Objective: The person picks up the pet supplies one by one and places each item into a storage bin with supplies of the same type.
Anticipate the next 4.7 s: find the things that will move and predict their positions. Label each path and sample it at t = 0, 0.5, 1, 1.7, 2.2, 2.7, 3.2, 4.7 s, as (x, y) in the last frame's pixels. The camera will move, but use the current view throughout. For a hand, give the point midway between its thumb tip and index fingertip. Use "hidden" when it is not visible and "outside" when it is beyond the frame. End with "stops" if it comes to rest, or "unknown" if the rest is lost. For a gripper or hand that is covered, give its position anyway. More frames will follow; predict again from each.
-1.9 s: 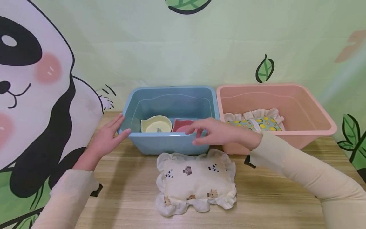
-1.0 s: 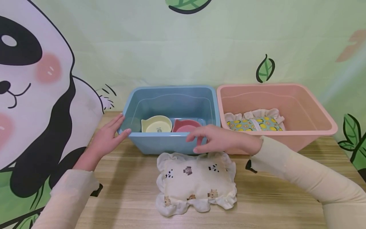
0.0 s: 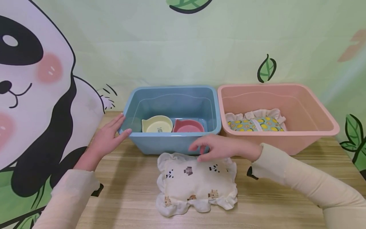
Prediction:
right hand: (191, 153) (192, 158) (195, 160) (200, 161) (202, 160) (205, 159) (206, 158) (206, 162)

